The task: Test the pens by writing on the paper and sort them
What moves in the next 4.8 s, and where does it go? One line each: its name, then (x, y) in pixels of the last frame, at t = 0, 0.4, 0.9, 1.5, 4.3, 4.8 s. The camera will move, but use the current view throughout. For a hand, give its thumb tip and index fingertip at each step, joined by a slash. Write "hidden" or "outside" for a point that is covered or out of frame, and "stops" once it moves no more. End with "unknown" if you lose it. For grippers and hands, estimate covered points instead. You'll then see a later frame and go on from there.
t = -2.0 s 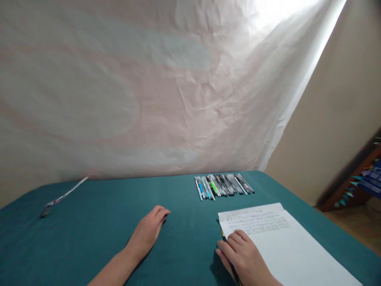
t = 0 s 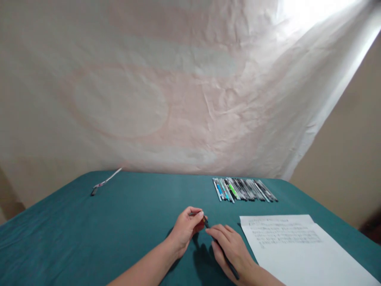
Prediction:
black pen with gold tip: (220, 249) (219, 250) (211, 229) (264, 186) hidden (271, 190)
left hand: (204, 212)/(202, 213) (206, 215)/(204, 215) (194, 206)/(192, 204) (196, 207)/(196, 205) (205, 216)/(203, 209) (204, 217)/(203, 210)
right hand: (217, 244)/(207, 236) (215, 243)/(206, 239) (217, 238)/(211, 230) (270, 191)/(270, 193) (239, 168)/(245, 161) (223, 184)/(241, 178)

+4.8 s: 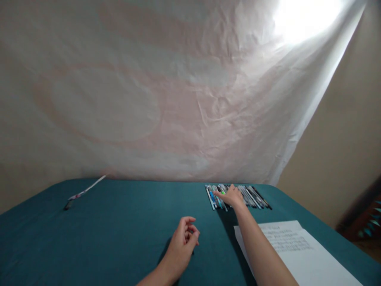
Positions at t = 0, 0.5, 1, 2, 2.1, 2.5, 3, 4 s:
bunch of pens including blue and green ones: (220, 196) (221, 197) (221, 196) (219, 194) (220, 194) (220, 194) (225, 193) (165, 227)
left hand: (199, 231)/(197, 223) (199, 231)/(197, 223) (199, 231)/(197, 223) (199, 232)/(197, 223) (199, 233)/(198, 224) (199, 234)/(199, 226) (200, 235)/(200, 228) (180, 218)/(181, 220)
right hand: (216, 193)/(234, 186) (213, 194)/(230, 188) (213, 194)/(229, 188) (212, 196)/(220, 190) (213, 197)/(220, 191) (219, 199)/(221, 191) (227, 201)/(228, 190) (170, 250)/(171, 224)

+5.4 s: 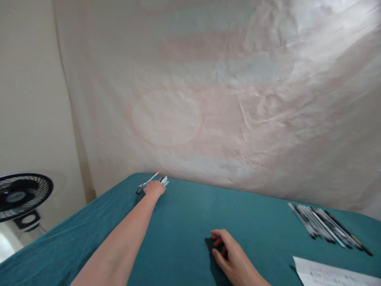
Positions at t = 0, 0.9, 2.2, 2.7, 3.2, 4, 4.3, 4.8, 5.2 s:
bunch of pens including blue and green ones: (157, 187) (159, 196) (157, 193) stops
bunch of grey and black pens: (326, 226) (326, 226) (326, 226) (326, 219) (302, 222) (258, 226) (210, 234) (172, 191) (166, 191)
left hand: (163, 184)/(160, 182) (172, 200)/(163, 188) (191, 200)/(188, 189) (233, 251)/(229, 231) (231, 251)/(229, 231) (231, 237)/(226, 222) (217, 219)/(223, 226) (181, 184)/(179, 184) (175, 187)/(169, 182)
right hand: (218, 251)/(212, 236) (221, 254)/(212, 243) (241, 220)/(238, 210) (293, 212)/(313, 208) unknown

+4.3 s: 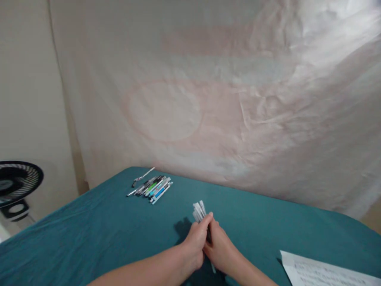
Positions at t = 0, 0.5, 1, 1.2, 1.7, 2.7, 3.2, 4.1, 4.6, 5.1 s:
bunch of grey and black pens: (205, 228) (168, 186) (162, 186) (163, 189) (165, 189) (169, 193) stops
left hand: (212, 214)/(216, 221) (177, 180)/(175, 179) (171, 182)/(165, 177) (175, 184)/(165, 178) (183, 185)/(172, 175) unknown
right hand: (201, 239)/(198, 221) (208, 250)/(202, 233) (209, 252)/(202, 241) (209, 252)/(202, 242) (210, 252)/(202, 242) (214, 254)/(205, 243) unknown

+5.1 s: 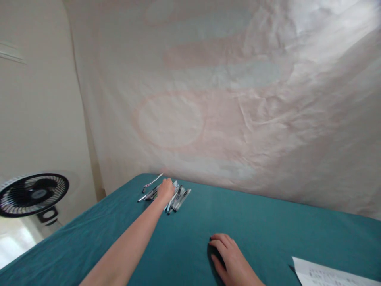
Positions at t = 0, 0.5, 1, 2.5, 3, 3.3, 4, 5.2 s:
white pen: hidden hidden (229, 216) (202, 220) stops
clear pen cap: hidden hidden (230, 192) (205, 189) (198, 190) stops
left hand: (176, 186)/(174, 182) (180, 184)/(177, 183) (230, 195)/(235, 202) (204, 206)/(206, 203) (201, 205)/(203, 203) (200, 205)/(202, 202) (202, 204)/(203, 207) (203, 204)/(205, 206)
right hand: (217, 256)/(208, 247) (218, 255)/(209, 245) (232, 221)/(227, 219) (204, 189)/(204, 188) (198, 188)/(198, 189) (200, 186)/(199, 190) (199, 198)/(201, 205) (202, 197)/(200, 203)

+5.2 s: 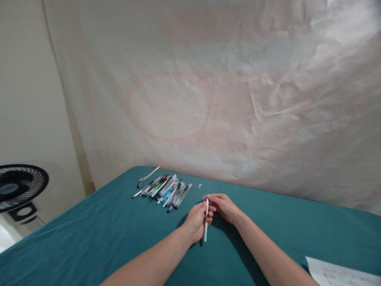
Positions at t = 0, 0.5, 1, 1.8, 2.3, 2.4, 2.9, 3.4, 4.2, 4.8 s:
white pen: (207, 220) (205, 220) (206, 220) (202, 217) (201, 217) (202, 217) (203, 219) (204, 220) (194, 201) (206, 198)
left hand: (209, 202)/(212, 204) (209, 202)/(211, 203) (209, 202)/(211, 205) (200, 199)/(202, 201) (200, 198)/(203, 200) (201, 198)/(204, 201) (205, 200)/(208, 202) (208, 200)/(210, 203) (187, 187)/(192, 191) (183, 189)/(180, 185)
right hand: (208, 194)/(205, 200) (208, 195)/(205, 200) (209, 195)/(206, 201) (198, 191)/(198, 191) (200, 187)/(200, 191) (202, 186)/(201, 193) (206, 181)/(206, 186) (204, 182)/(207, 185) (199, 201)/(199, 205) (205, 198)/(206, 196)

